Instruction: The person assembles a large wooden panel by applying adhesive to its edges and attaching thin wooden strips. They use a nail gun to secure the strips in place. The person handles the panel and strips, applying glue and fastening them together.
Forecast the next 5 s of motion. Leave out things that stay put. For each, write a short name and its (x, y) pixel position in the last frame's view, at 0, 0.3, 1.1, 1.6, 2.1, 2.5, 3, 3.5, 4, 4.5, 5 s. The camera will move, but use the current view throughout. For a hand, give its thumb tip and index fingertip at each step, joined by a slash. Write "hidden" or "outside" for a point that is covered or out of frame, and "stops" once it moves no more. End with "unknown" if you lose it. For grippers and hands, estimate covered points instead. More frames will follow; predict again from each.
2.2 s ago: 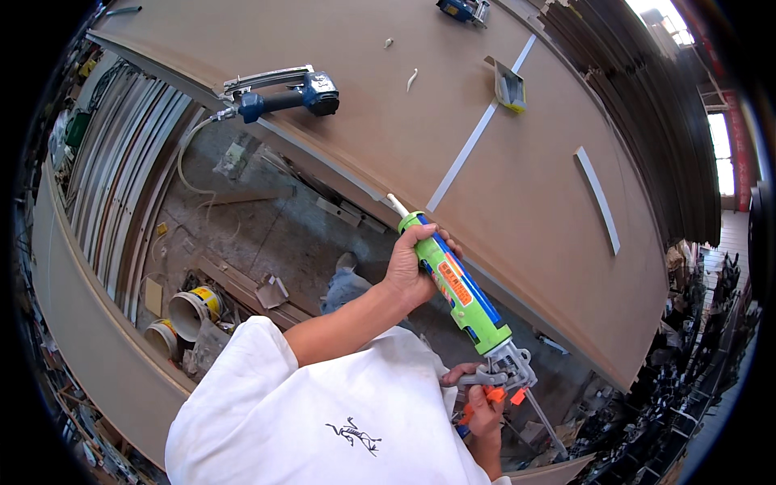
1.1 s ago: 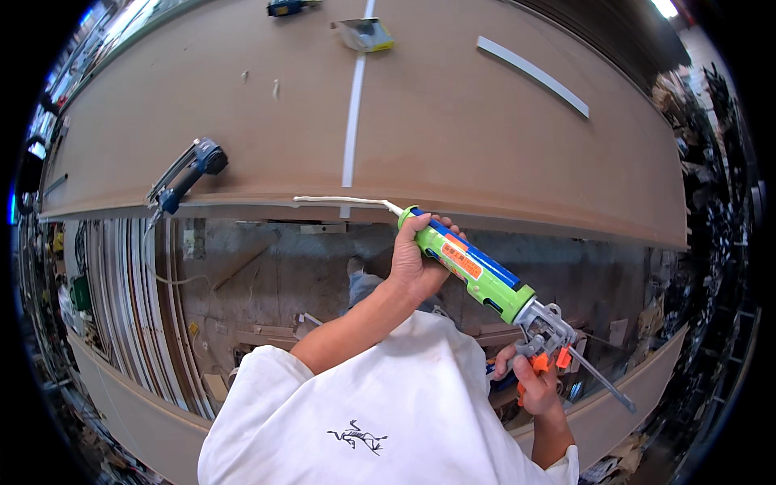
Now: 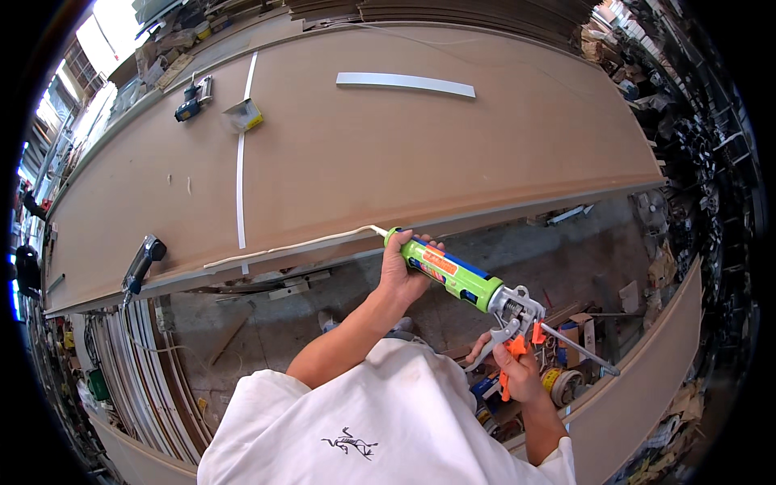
green caulking gun: (475, 286) (475, 283) (547, 272) (584, 263) (596, 264) (599, 260) (601, 258) (612, 250) (620, 245) (628, 246) (647, 239)
left hand: (410, 230)/(415, 237) (415, 228)/(420, 235) (497, 213)/(498, 222) (533, 213)/(533, 223) (550, 216)/(550, 226) (555, 213)/(556, 223) (558, 211)/(557, 220) (573, 203)/(572, 212) (586, 199)/(583, 207) (594, 200)/(592, 209) (614, 197)/(611, 206)
right hand: (497, 344)/(484, 339) (498, 342)/(483, 342) (563, 322)/(552, 327) (603, 310)/(592, 318) (618, 308)/(604, 324) (624, 303)/(607, 303) (624, 299)/(607, 303) (631, 289)/(618, 290) (636, 282)/(625, 287) (643, 282)/(633, 286) (663, 270)/(653, 280)

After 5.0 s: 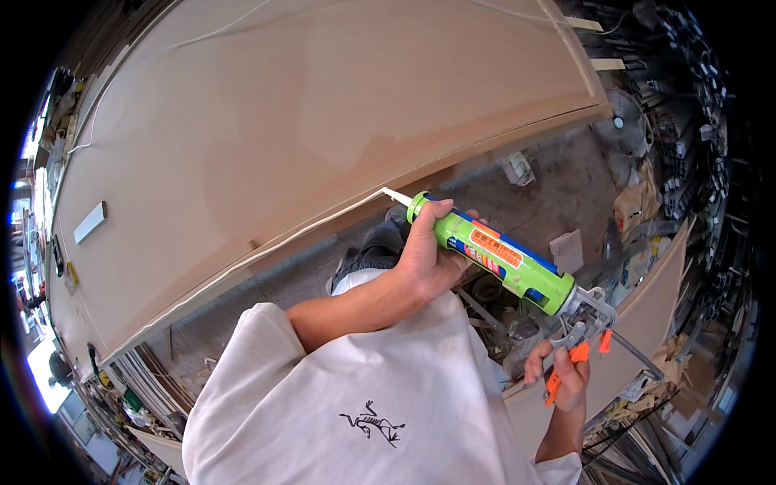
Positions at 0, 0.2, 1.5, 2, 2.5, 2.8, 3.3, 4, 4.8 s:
green caulking gun: (536, 281) (557, 266) (635, 210) (654, 196) (661, 192) (664, 189) (665, 187) (545, 95) (294, 52)
left hand: (451, 199)/(457, 210) (472, 191)/(478, 202) (567, 154)/(562, 166) (597, 144)/(593, 154) (612, 140)/(610, 151) (617, 139)/(615, 149) (618, 139)/(617, 150) (468, 41)/(478, 51) (257, 297)/(258, 293)
right hand: (565, 350)/(542, 356) (585, 337)/(560, 331) (657, 267)/(643, 265) (673, 250)/(659, 254) (676, 243)/(664, 249) (677, 241)/(667, 246) (700, 236)/(668, 225) (594, 163)/(578, 135) (400, 117)/(395, 91)

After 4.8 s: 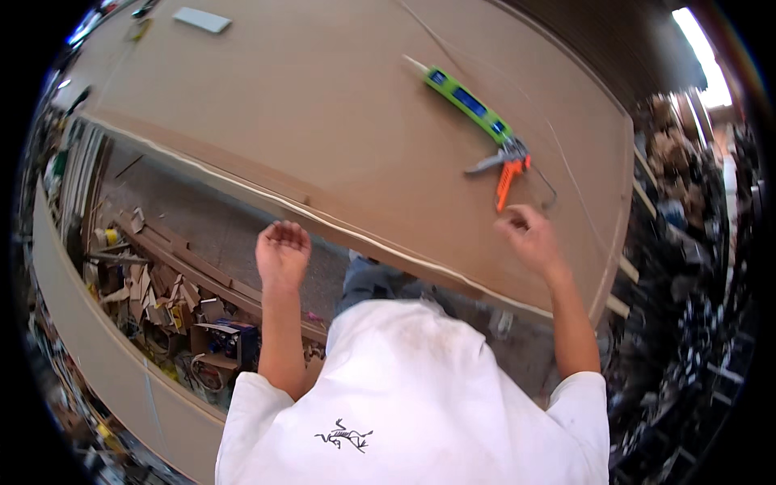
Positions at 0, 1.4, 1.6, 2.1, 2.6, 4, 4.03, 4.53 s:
long white-faced wooden strip: (303, 213) (292, 220) (316, 220) (254, 231) (268, 254) (255, 275) (253, 276) (265, 265)
left hand: (273, 226)/(277, 225) (166, 153)/(175, 151) (168, 148)/(180, 148) (165, 195)/(156, 197) (168, 204)/(176, 212) (87, 202)/(91, 207) (87, 203)/(91, 208) (90, 183)/(94, 189)
right hand: (497, 234)/(508, 213) (580, 378)/(569, 353) (589, 350)/(576, 337) (557, 318)/(550, 314) (586, 336)/(584, 335) (572, 333)/(571, 333) stops

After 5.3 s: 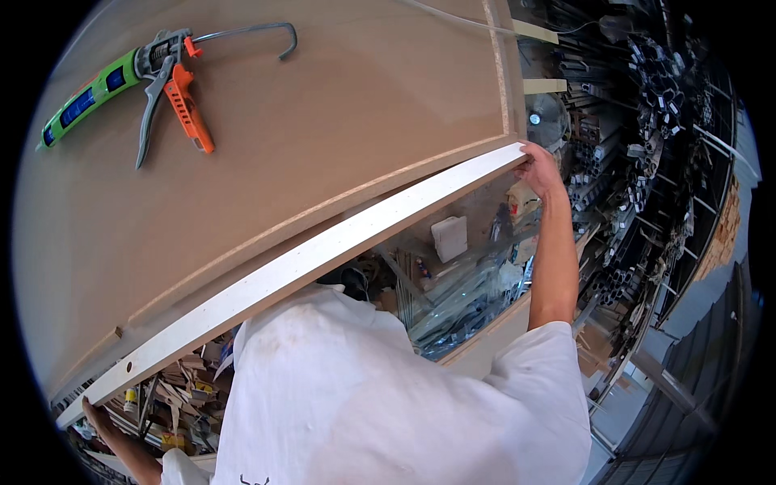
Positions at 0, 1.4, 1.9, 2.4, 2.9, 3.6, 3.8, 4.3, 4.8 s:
long white-faced wooden strip: (143, 361) (139, 354) (140, 350) (134, 350) (168, 351) (327, 242) (350, 232) (365, 240) (195, 355)
left hand: (78, 391)/(81, 384) (85, 384)/(88, 382) (84, 380)/(88, 378) (73, 368)/(76, 362) (260, 298)/(230, 273) (273, 286)/(273, 266) (263, 292)/(264, 272) (262, 288)/(257, 271) (300, 282)/(286, 268)
right hand: (524, 146)/(514, 141) (534, 144)/(528, 150) (538, 145)/(533, 146) (517, 146)/(513, 148) (526, 136)/(510, 144) (502, 168)/(495, 157) (503, 168)/(495, 156) (497, 167)/(492, 161) (501, 167)/(507, 150)

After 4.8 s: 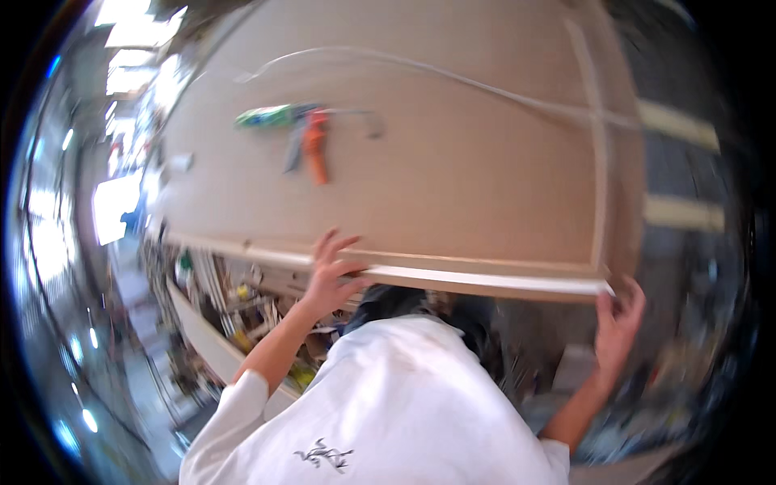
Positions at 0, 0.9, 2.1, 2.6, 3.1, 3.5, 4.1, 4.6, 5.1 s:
long white-faced wooden strip: (261, 256) (226, 271) (187, 253) (190, 243) (182, 241) (174, 239) (161, 231) (164, 233) (162, 242)
left hand: (367, 284)/(363, 268) (331, 329)/(323, 326) (227, 300)/(229, 299) (201, 280)/(203, 279) (176, 252)/(172, 250) (171, 241)/(168, 237) (175, 231)/(175, 232) (176, 231)/(176, 232) (163, 225)/(159, 221)
right hand: (602, 294)/(623, 278) (320, 293)/(308, 267) (194, 264)/(190, 256) (190, 242)/(185, 234) (187, 239)/(181, 229) (185, 238)/(182, 232) (185, 238)/(184, 230) (190, 240)/(187, 230) (186, 236)/(179, 226)

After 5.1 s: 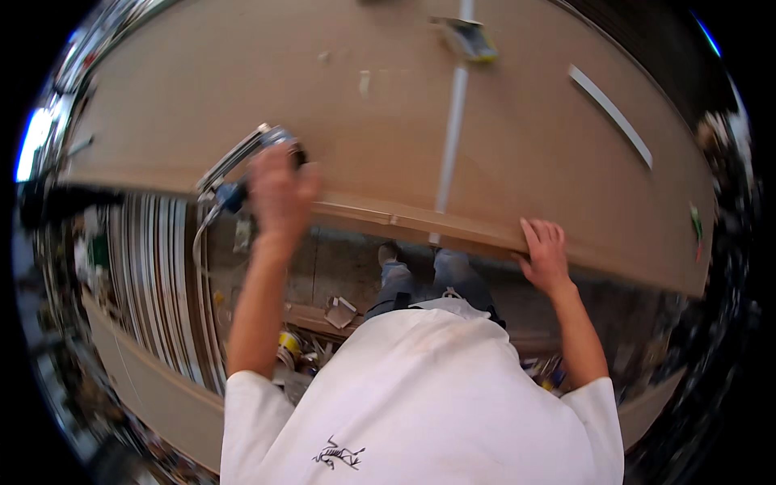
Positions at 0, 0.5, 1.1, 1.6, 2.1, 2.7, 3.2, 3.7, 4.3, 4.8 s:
long white-faced wooden strip: (630, 274) (603, 240) stops
blue pneumatic nail gun: (251, 167) (238, 145) (620, 302) (642, 346) (635, 351) (682, 326) (693, 304) stops
left hand: (311, 169)/(294, 145) (239, 168)/(229, 161) (594, 338)/(612, 312) (635, 333)/(655, 317) (684, 296)/(691, 287) (698, 279)/(697, 273) (695, 280)/(692, 279) stops
right hand: (519, 255)/(525, 222) (512, 300)/(523, 290) (617, 350)/(626, 323) (642, 355)/(644, 344) (641, 350)/(639, 350) (682, 327)/(681, 324) (693, 307)/(692, 302) stops

